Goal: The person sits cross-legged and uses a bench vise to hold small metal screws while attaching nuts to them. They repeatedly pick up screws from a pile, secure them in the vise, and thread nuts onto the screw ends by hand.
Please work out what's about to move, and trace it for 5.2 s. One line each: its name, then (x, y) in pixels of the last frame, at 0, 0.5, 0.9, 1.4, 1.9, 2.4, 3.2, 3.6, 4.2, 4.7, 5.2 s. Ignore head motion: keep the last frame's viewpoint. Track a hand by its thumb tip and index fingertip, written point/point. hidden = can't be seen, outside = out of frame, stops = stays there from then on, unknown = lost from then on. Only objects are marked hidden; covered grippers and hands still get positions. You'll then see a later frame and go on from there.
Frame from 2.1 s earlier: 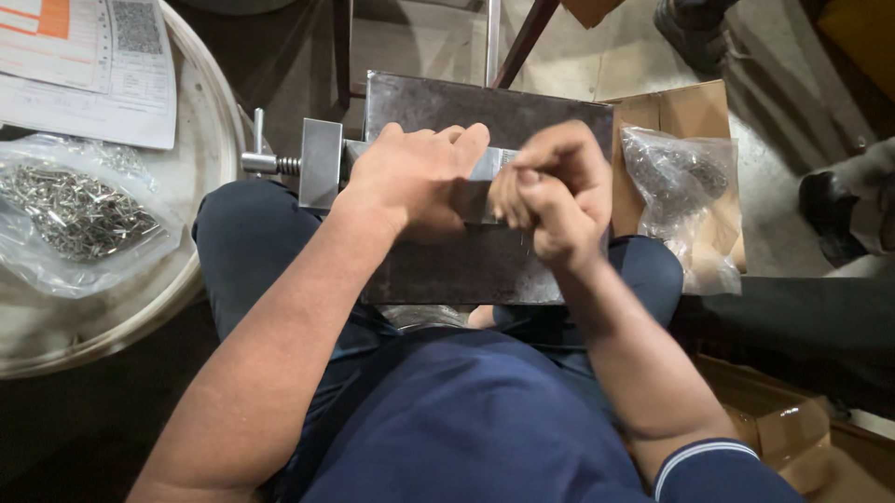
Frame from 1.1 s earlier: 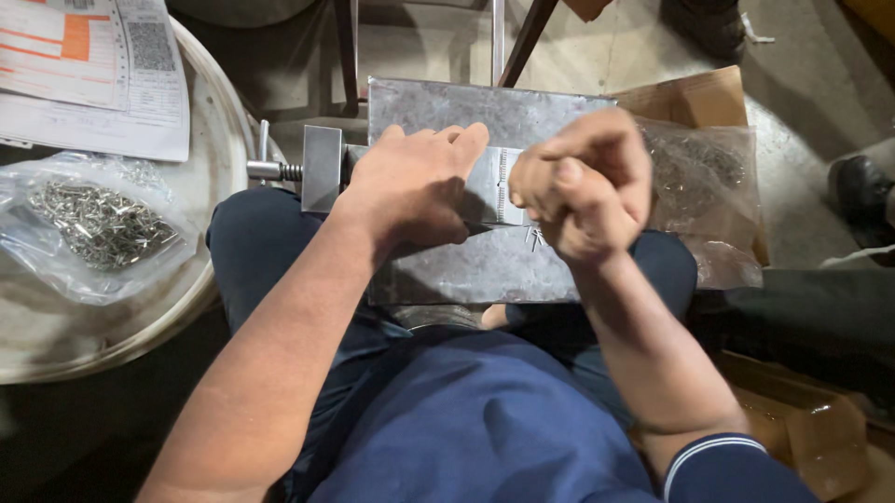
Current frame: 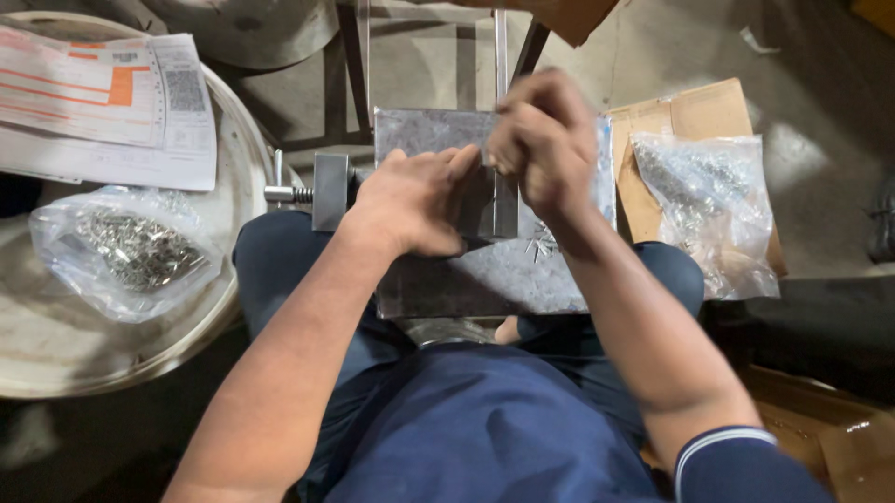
brass block: (521, 193) (537, 192) (549, 191) (553, 298) (545, 303) (527, 292) (562, 244) (520, 108) (460, 160) stops
left hand: (456, 245)/(469, 172) (452, 239)/(463, 176) (455, 237)/(459, 173) (495, 247)/(469, 150) (485, 211)/(449, 138) (475, 168)/(454, 162) (487, 173)/(472, 159) (338, 271)/(313, 241) (207, 158)/(185, 121) (256, 92)/(279, 102) (262, 258)/(239, 199)
right hand: (531, 107)/(514, 106) (522, 188)/(510, 186) (615, 138)/(577, 151) (561, 290)/(555, 243) (545, 290)/(529, 269) (532, 272)/(514, 254) (594, 224)/(584, 212) (506, 117)/(510, 103) (463, 221)/(469, 127) (447, 238)/(468, 135) (529, 273)/(594, 198)

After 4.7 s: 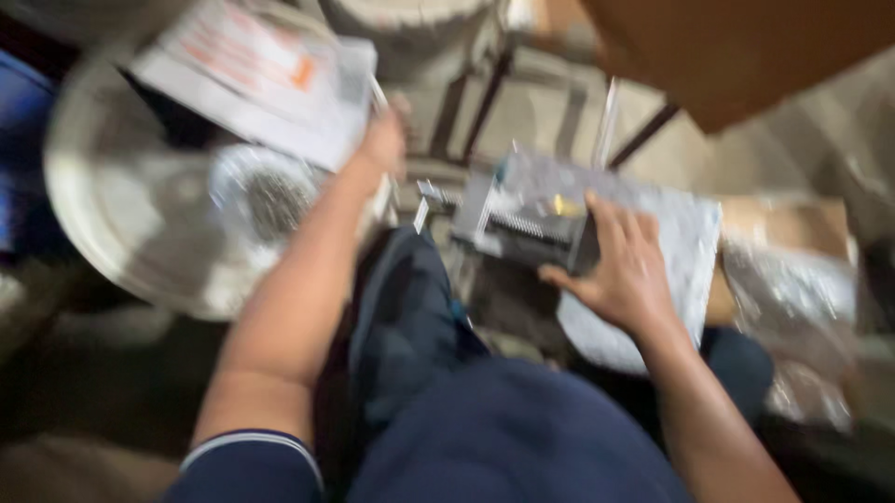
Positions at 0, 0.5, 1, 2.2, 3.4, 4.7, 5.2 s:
handful of small metal screws: (601, 257) (601, 257) (601, 257) hidden (552, 318) hidden hidden
left hand: (411, 108)/(419, 118) (404, 247)/(399, 194) (422, 193)/(422, 175) (549, 244)/(614, 285) (543, 264)/(576, 308) unknown
right hand: (545, 276)/(594, 192) (613, 330)/(697, 279) (617, 333)/(677, 292) (580, 317)/(624, 228) (641, 351)/(659, 315) (661, 339)/(657, 330) (635, 334)/(636, 317)

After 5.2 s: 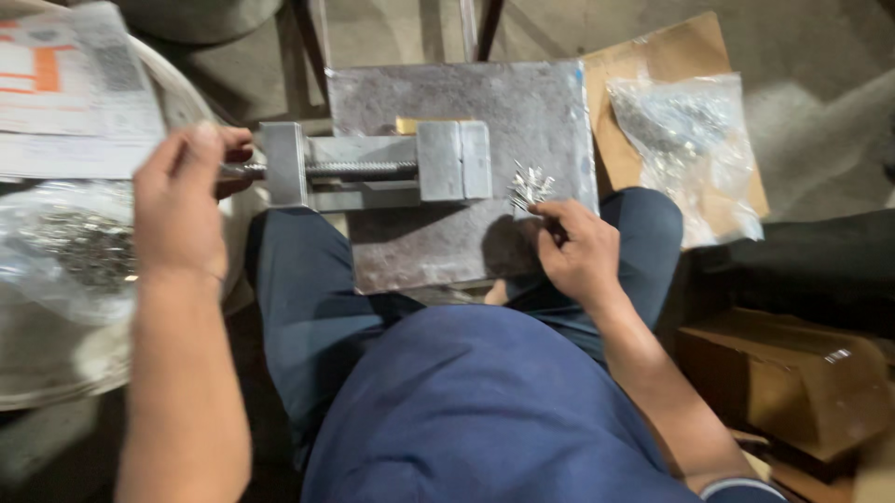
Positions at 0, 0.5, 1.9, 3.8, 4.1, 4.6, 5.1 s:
small metal screw: hidden (531, 211) (560, 194) hidden (500, 167) (455, 147) (461, 148)
left hand: (207, 131)/(231, 136) (225, 208)/(244, 199) (373, 270)/(367, 267) (475, 205)/(476, 183) (464, 224)/(465, 201) (469, 225)/(474, 211) (470, 222)/(473, 206)
right hand: (541, 227)/(535, 208) (532, 226)/(534, 210) (568, 201)/(569, 187) (459, 231)/(462, 220) (502, 178)/(506, 167) (468, 159)/(469, 151) (469, 158)/(470, 142)

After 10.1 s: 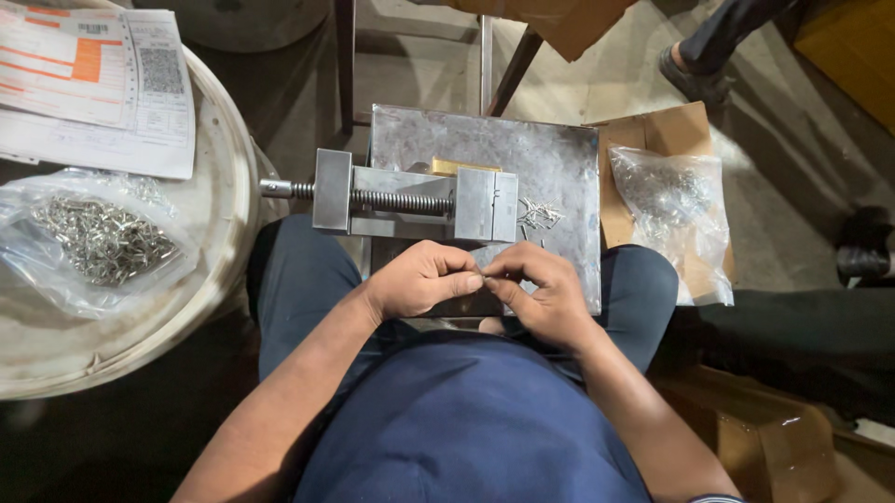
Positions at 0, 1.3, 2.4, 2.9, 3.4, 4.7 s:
small metal screw: hidden hidden hidden (520, 230) (492, 262) (568, 220)
left hand: (479, 281)/(480, 292) (478, 278)/(483, 278) (479, 280)/(483, 277) (480, 280)/(485, 277) (489, 277)/(489, 277) (483, 281)/(487, 267)
right hand: (492, 284)/(489, 273) (546, 241)/(540, 229) (542, 244)/(537, 230) (527, 244)/(528, 230) (496, 269)/(501, 264) (567, 232)/(568, 221)

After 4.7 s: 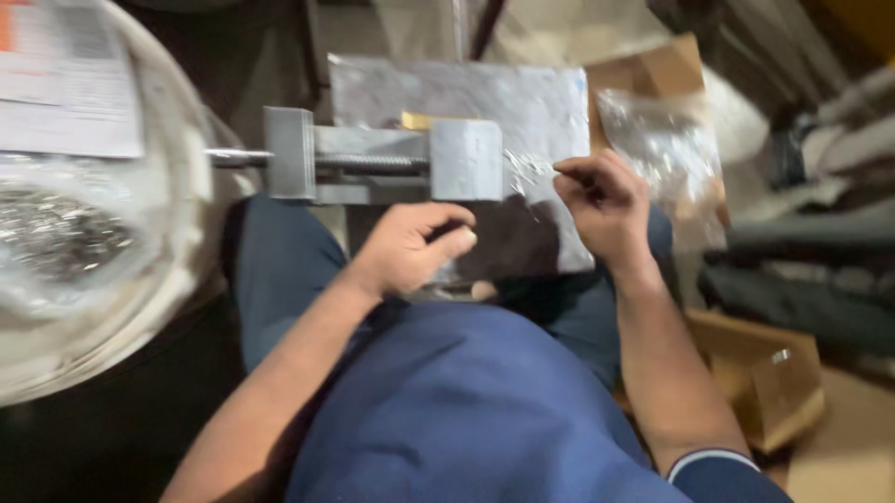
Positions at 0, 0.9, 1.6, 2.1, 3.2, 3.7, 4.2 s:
small metal screw: (554, 168) (484, 238) (487, 140) (483, 138) hidden hidden hidden
left hand: (468, 239)/(471, 224) (482, 248)/(472, 244) (475, 235)/(480, 221) (475, 235)/(482, 223) (488, 205)/(483, 195) unknown
right hand: (553, 181)/(553, 169) (496, 241)/(492, 242) (501, 142)/(506, 136) (493, 136)/(501, 131) (481, 217)/(490, 156) (491, 188)/(487, 161) (499, 202)/(495, 201)

